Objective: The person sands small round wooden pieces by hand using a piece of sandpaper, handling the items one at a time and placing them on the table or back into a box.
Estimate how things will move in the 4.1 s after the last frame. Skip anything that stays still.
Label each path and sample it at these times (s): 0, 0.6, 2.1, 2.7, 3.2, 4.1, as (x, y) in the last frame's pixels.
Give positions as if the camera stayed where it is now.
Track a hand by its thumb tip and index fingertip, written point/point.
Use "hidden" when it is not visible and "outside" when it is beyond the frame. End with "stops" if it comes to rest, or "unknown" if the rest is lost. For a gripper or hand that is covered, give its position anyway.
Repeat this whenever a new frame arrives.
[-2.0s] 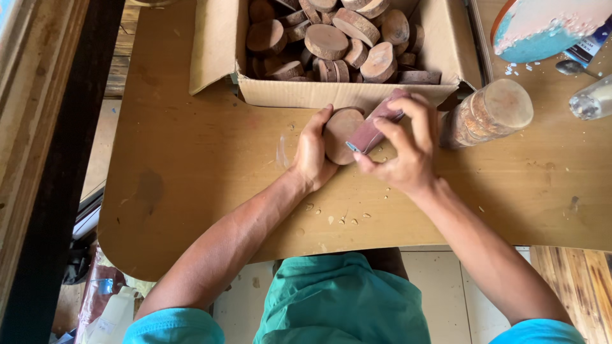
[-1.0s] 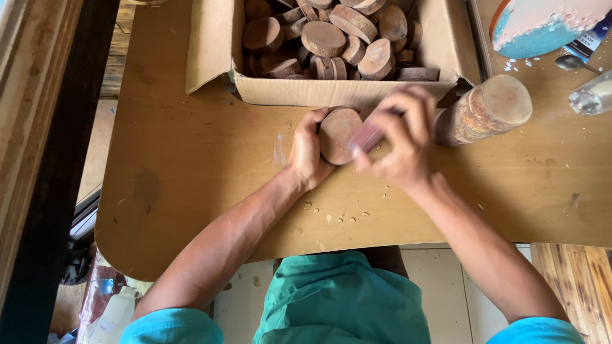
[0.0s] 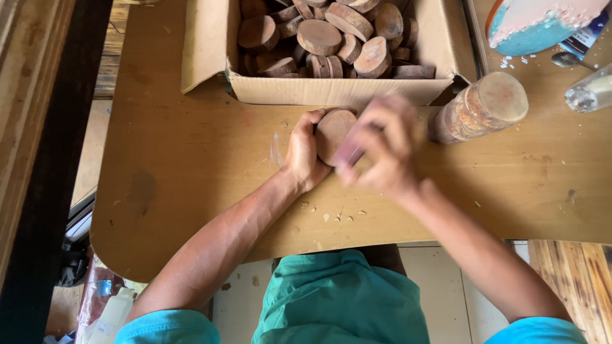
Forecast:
maroon sandpaper roll: (360, 137) (335, 153) (358, 138) (376, 116) (373, 122) (366, 127)
right hand: (337, 158)/(354, 138) (319, 189)/(330, 158) (337, 163)/(351, 140) (356, 135)/(379, 114) (348, 144)/(372, 124) (342, 162)/(372, 132)

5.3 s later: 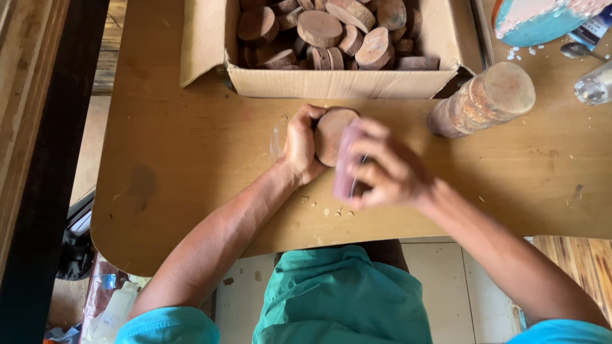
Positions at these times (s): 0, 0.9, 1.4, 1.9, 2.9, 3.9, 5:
round wooden disc: (336, 137) (338, 138) (342, 140) (340, 137) (351, 109) (368, 127) (363, 135)
maroon sandpaper roll: (348, 161) (356, 109) (368, 92) (364, 95) (365, 128) (411, 104) (365, 140)
left hand: (326, 109)/(346, 110) (330, 110)/(356, 106) (327, 115)/(350, 109) (322, 113)/(346, 106) (344, 134)/(355, 83) (381, 165)/(356, 92) (377, 178)/(370, 109)
right hand: (344, 195)/(350, 170) (333, 138)/(359, 113) (345, 112)/(376, 90) (344, 113)/(371, 90) (346, 168)/(360, 112) (428, 122)/(413, 82) (349, 177)/(370, 131)

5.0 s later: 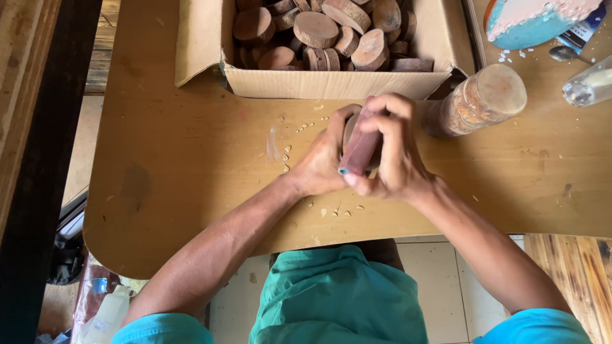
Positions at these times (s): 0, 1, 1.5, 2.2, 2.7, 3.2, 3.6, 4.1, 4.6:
round wooden disc: (360, 136) (357, 133) (357, 131) (359, 135) (361, 136) (355, 126) stops
maroon sandpaper roll: (361, 140) (364, 148) (372, 150) (383, 93) (376, 102) (367, 128) (379, 124) (381, 132) (372, 141)
left hand: (374, 177)/(366, 110) (367, 178)/(368, 104) (365, 173)/(365, 104) (356, 167)/(359, 102) (368, 170)/(367, 103) (366, 168)/(362, 96) (366, 170)/(357, 96) (366, 165)/(354, 92) (359, 166)/(355, 94)
right hand: (346, 177)/(367, 131) (344, 189)/(365, 144) (362, 198)/(374, 149) (362, 123)/(386, 87) (355, 134)/(382, 101) (350, 163)/(372, 128) (356, 160)/(382, 124) (365, 169)/(384, 133) (353, 182)/(372, 141)

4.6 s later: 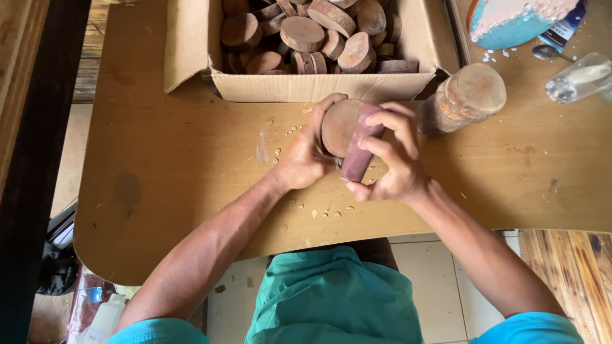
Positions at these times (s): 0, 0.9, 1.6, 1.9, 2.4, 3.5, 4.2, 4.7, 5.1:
round wooden disc: (344, 127) (347, 131) (350, 139) (348, 134) (353, 136) (348, 133) stops
maroon sandpaper roll: (361, 143) (359, 141) (360, 111) (347, 125) (348, 121) (370, 86) (350, 120) (364, 95) (356, 114)
left hand: (350, 168)/(345, 98) (354, 172)/(352, 102) (353, 171)/(355, 106) (349, 161)/(351, 106) (351, 170)/(356, 103) (350, 165)/(345, 100) (339, 163)/(346, 104) (352, 167)/(350, 101) (349, 169)/(351, 99)
right hand: (345, 184)/(362, 143) (341, 181)/(358, 140) (336, 128)/(362, 99) (328, 156)/(349, 123) (328, 162)/(353, 122) (350, 116)/(402, 56) (331, 158)/(370, 98) (338, 132)/(388, 76) (333, 161)/(378, 93)

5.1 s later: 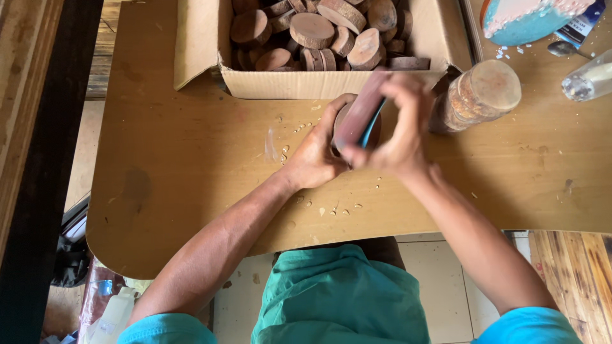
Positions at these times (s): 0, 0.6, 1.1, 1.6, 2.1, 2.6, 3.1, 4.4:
round wooden disc: (355, 127) (353, 132) (348, 122) (347, 118) (344, 116) (344, 115) (348, 120) (347, 120)
maroon sandpaper roll: (362, 110) (374, 88) (365, 113) (364, 122) (371, 116) (381, 103) (382, 105) (373, 116)
left hand: (354, 165)/(357, 95) (355, 163)/(350, 100) (352, 163)/(348, 93) (354, 159)/(348, 88) (351, 156)/(338, 84) (355, 152)/(338, 84) (357, 156)/(343, 88) (348, 159)/(342, 88)
right hand: (339, 157)/(384, 89) (350, 120)/(403, 67) (337, 158)/(384, 88) (342, 167)/(384, 99) (353, 160)/(389, 92) (363, 146)/(402, 81) (363, 144)/(402, 82) (355, 161)/(387, 89)

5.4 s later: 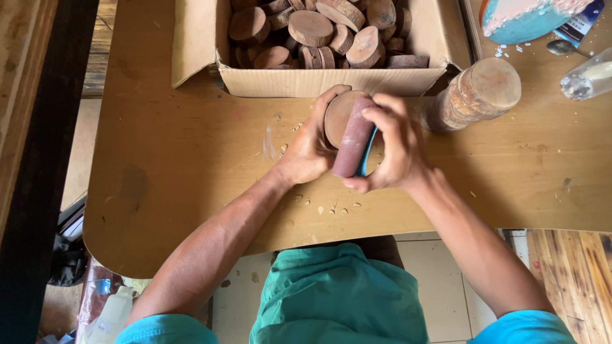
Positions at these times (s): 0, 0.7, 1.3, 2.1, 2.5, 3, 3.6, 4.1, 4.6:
round wooden disc: (346, 119) (352, 126) (349, 121) (349, 117) (350, 119) (349, 121) (350, 124) (360, 113) (347, 119)
maroon sandpaper roll: (355, 137) (373, 100) (360, 122) (399, 96) (392, 144) (389, 157) (384, 164) (390, 139) (382, 132)
left hand: (356, 159)/(348, 89) (355, 161)/(351, 93) (348, 160)/(349, 91) (361, 160)/(344, 88) (362, 157)/(348, 86) (366, 161)/(348, 95) (352, 120)/(342, 113) (361, 153)/(341, 75) (363, 153)/(336, 90)
right hand: (344, 188)/(368, 114) (351, 139)/(391, 79) (342, 172)/(377, 100) (404, 135)/(420, 72) (411, 177)/(389, 89) (405, 197)/(372, 119) (400, 193)/(374, 129) (401, 154)/(394, 105) (371, 171)/(395, 106)

